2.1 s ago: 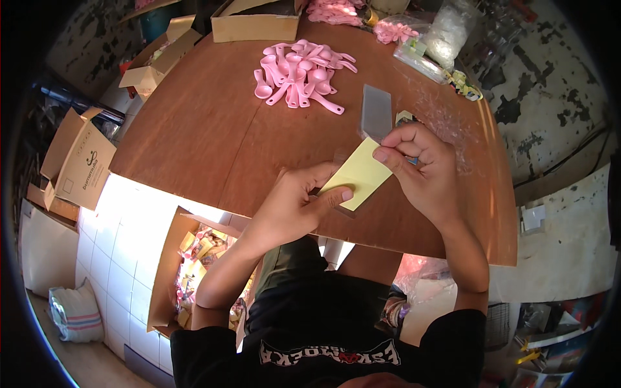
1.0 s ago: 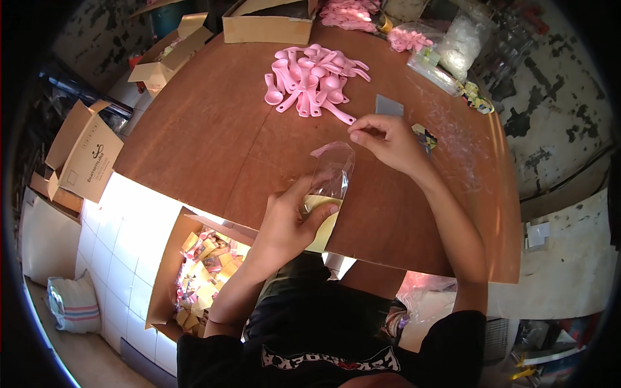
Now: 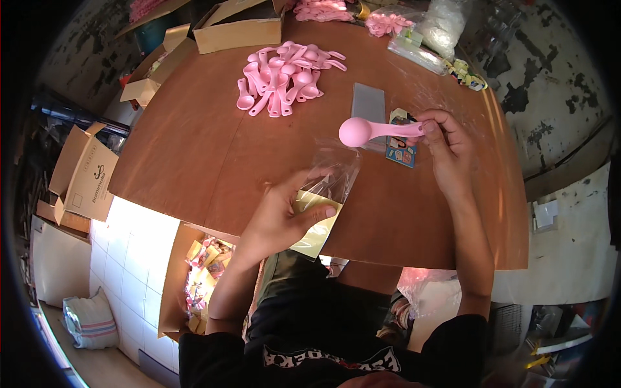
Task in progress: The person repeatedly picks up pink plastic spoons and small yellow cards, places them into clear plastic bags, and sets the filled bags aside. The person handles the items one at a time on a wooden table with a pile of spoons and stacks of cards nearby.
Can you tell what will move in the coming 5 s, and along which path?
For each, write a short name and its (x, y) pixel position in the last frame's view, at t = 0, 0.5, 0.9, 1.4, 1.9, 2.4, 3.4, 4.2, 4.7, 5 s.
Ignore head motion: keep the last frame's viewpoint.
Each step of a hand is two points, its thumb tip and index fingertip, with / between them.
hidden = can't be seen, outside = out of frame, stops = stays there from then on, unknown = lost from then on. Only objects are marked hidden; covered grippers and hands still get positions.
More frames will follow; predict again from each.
yellow-backed card: (314, 223) (325, 230) (322, 247) (324, 254) (326, 257) (329, 260) (326, 242) (330, 233) (353, 202) (365, 186)
clear plastic bag: (328, 192) (339, 207) (347, 219) (346, 227) (344, 218) (355, 232) (352, 205) (354, 193) (372, 170) (373, 166)
pink plastic spoon: (379, 131) (373, 173) (357, 202) (343, 215) (347, 227) (352, 238) (349, 223) (351, 215) (386, 197) (382, 186)
thin clear adhesive backing strip: hidden hidden hidden hidden hidden (382, 205) (477, 144) (467, 144) hidden hidden
left hand: (333, 209)/(329, 172) (346, 221)/(342, 179) (342, 200)/(351, 190) (339, 200)/(350, 189) (344, 217)/(349, 204) (327, 229)/(347, 208) (325, 184)/(340, 176) (326, 175)/(339, 150) (332, 173)/(313, 116) (366, 206)/(346, 129)
right hand: (425, 121)/(416, 119) (405, 149)/(400, 145) (379, 174)/(386, 167) (363, 193)/(371, 181) (363, 201)/(363, 192) (394, 198)/(400, 192) (484, 133)/(468, 119) (465, 119)/(461, 113) (398, 157)/(401, 146) (397, 149)/(396, 143)

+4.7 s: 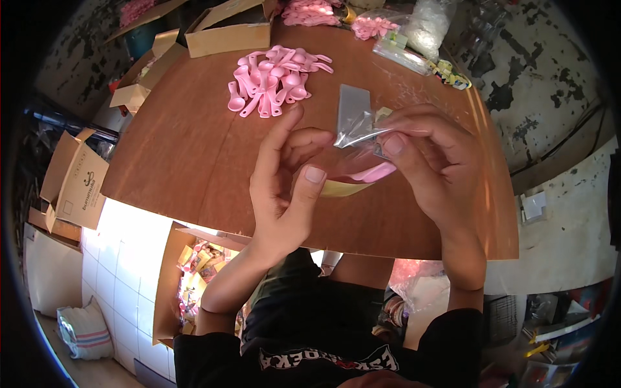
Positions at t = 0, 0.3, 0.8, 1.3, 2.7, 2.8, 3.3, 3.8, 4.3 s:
yellow-backed card: (342, 188) (352, 174) (335, 196) (332, 199) (322, 209) (317, 207) hidden hidden hidden
clear plastic bag: (357, 158) (359, 155) (340, 163) (333, 170) (324, 197) (320, 196) hidden hidden hidden
pink plastic spoon: (371, 174) (369, 166) (353, 165) (346, 170) (338, 177) (334, 177) hidden hidden hidden
left hand: (320, 163)/(301, 111) (353, 196)/(332, 124) (344, 194)/(330, 149) (309, 163)/(310, 156) (311, 183)/(309, 170) (307, 186)/(304, 161) (233, 287)/(239, 261) (304, 252)/(319, 233) (328, 145)/(343, 126)
right hand: (381, 145)/(383, 135) (380, 138)/(379, 133) (365, 155)/(358, 146) (359, 161)/(351, 155) (341, 195)/(341, 176) (340, 198)/(340, 175) (357, 153)/(357, 144) (362, 132)/(363, 137) (371, 122)/(372, 124)

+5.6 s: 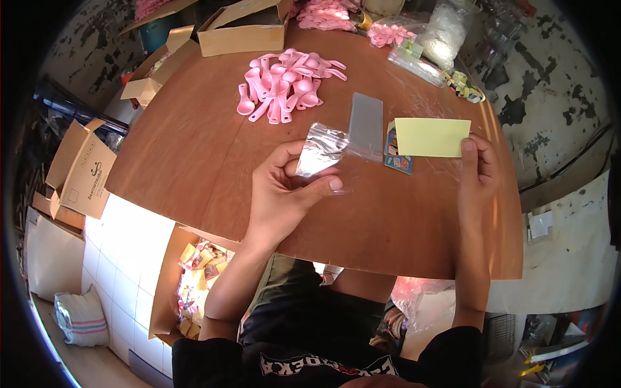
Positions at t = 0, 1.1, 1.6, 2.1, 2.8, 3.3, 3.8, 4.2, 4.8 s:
yellow-backed card: (432, 138) (367, 159) (341, 195) (320, 212) (291, 234) (280, 230) (303, 226) (326, 229) (323, 246)
clear plastic bag: (323, 155) (335, 194) (341, 187) (367, 177) (311, 209) (302, 202) (315, 199) (337, 199) (332, 209)
pink plastic spoon: (334, 72) (334, 72) (334, 72) (334, 72) (334, 72) (327, 72) (370, 138) (355, 169) (336, 205)
left hand: (335, 180)/(318, 146) (345, 190)/(343, 158) (354, 190)/(355, 166) (360, 200)/(364, 173) (317, 226)/(310, 196) (307, 223)/(303, 192) (326, 209)/(321, 175) (341, 212)/(339, 178) (327, 203)/(337, 181)
right hand: (460, 140)/(458, 136) (398, 137)/(395, 139) (367, 182)/(364, 173) (369, 221)/(359, 199) (337, 94)/(334, 84) (331, 59)/(329, 53) (408, 99)/(403, 84) (378, 134)/(380, 119) (348, 190)/(349, 177)

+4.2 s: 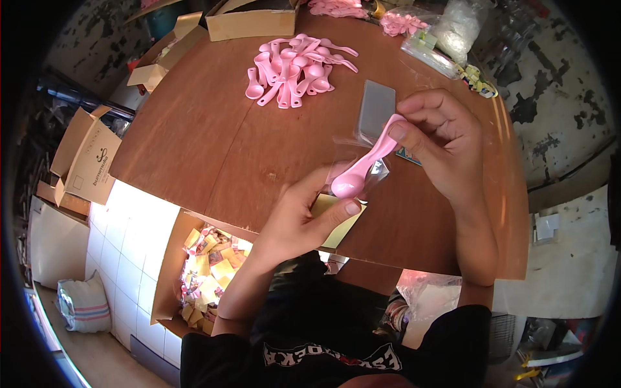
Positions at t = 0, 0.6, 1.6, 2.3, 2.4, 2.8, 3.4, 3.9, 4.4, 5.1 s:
yellow-backed card: (337, 219) (334, 236) (340, 254) (353, 226) (359, 226) (365, 173) (367, 203) (366, 213) (361, 214) (358, 216)
clear plastic bag: (349, 189) (345, 199) (357, 218) (375, 186) (381, 188) (384, 159) (377, 175) (373, 184) (364, 202) (362, 204)
pink plastic spoon: (369, 159) (349, 195) (351, 225) (367, 200) (374, 201) (367, 164) (360, 175) (359, 185) (354, 189) (353, 189)
left hand: (353, 203)/(352, 167) (340, 192)/(350, 170) (333, 221)/(347, 192) (342, 192)/(347, 160) (356, 193)/(358, 156) (353, 198)/(323, 131) (370, 192)/(365, 159) (353, 176)/(362, 165) (344, 182)/(358, 173) (351, 200)/(355, 184)
right hand: (396, 124)/(398, 109) (362, 179)/(364, 166) (474, 170)/(471, 164) (425, 154)/(422, 129) (404, 183)/(398, 155) (419, 151)/(423, 140) (401, 182)/(394, 163) (394, 186)/(390, 175) (397, 191)/(390, 187) (384, 211)/(385, 193)

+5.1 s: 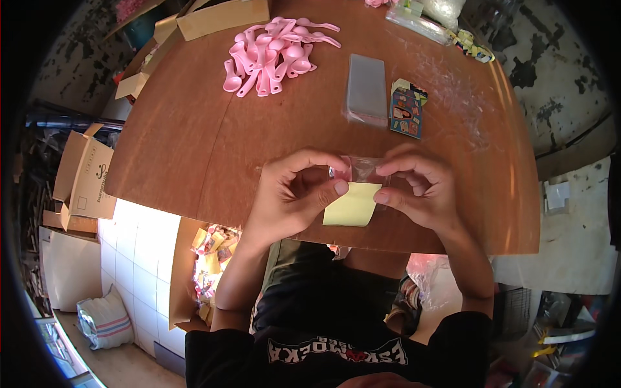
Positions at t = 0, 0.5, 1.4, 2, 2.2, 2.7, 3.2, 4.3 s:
yellow-backed card: (350, 204) (284, 272) hidden hidden hidden hidden hidden hidden
clear plastic bag: (353, 189) (290, 261) hidden hidden hidden hidden hidden hidden
pink plastic spoon: (341, 175) (273, 254) hidden hidden hidden hidden hidden hidden
yellow-backed card: (407, 110) (407, 110) (407, 110) (407, 110) (407, 110) (407, 110) (407, 107) (349, 144)
clear plastic bag: hidden hidden (362, 91) (364, 82) (356, 88) (320, 142) (324, 142) (331, 152)
left hand: (340, 187)/(343, 169) (272, 270)/(273, 245) (332, 223)/(345, 194) (337, 127)/(343, 109) (339, 115)/(344, 89) (314, 149)/(314, 131) (309, 144)/(294, 113) (340, 156)/(324, 111)
right hand: (379, 195)/(378, 174) (368, 216)/(359, 196) (370, 105)/(369, 108) (366, 109)/(370, 109) (357, 123)/(361, 120) (395, 118)/(395, 106) (403, 129)/(403, 118) (365, 111)/(370, 103)

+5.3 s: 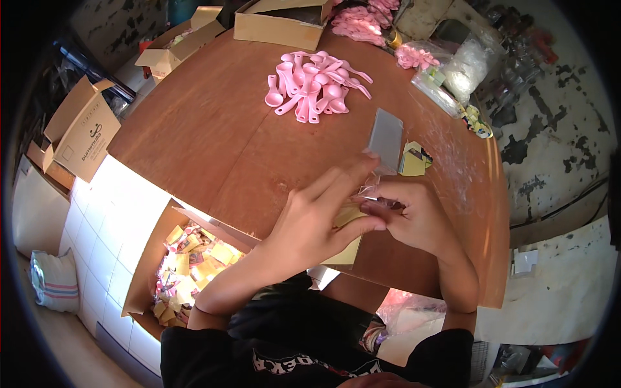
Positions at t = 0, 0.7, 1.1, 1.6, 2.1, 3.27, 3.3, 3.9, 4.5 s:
yellow-backed card: (345, 238) (303, 224) (312, 214) (340, 232) (340, 232) (346, 236) (346, 236) (347, 226) (385, 169)
clear plastic bag: (361, 201) (318, 193) (325, 182) (357, 198) (360, 203) (363, 213) (363, 213) (377, 210) (398, 156)
pink plastic spoon: (358, 85) (359, 85) (392, 105) (432, 180) (401, 196) (400, 186) (399, 186) (390, 203) (395, 158)
left hand: (372, 211)/(372, 174) (319, 217)/(310, 202) (325, 203)/(320, 176) (357, 226)/(357, 191) (356, 225)/(354, 187) (360, 237)/(361, 189) (362, 237)/(363, 188) (376, 237)/(377, 185) (373, 216)/(369, 158)
right hand: (366, 212)/(359, 196) (367, 96)/(369, 93) (419, 101)/(414, 94) (454, 146)/(435, 142) (404, 173)/(391, 174) (422, 157)/(408, 147) (420, 158)/(409, 148) (415, 173)/(412, 165) (427, 156)/(423, 150)

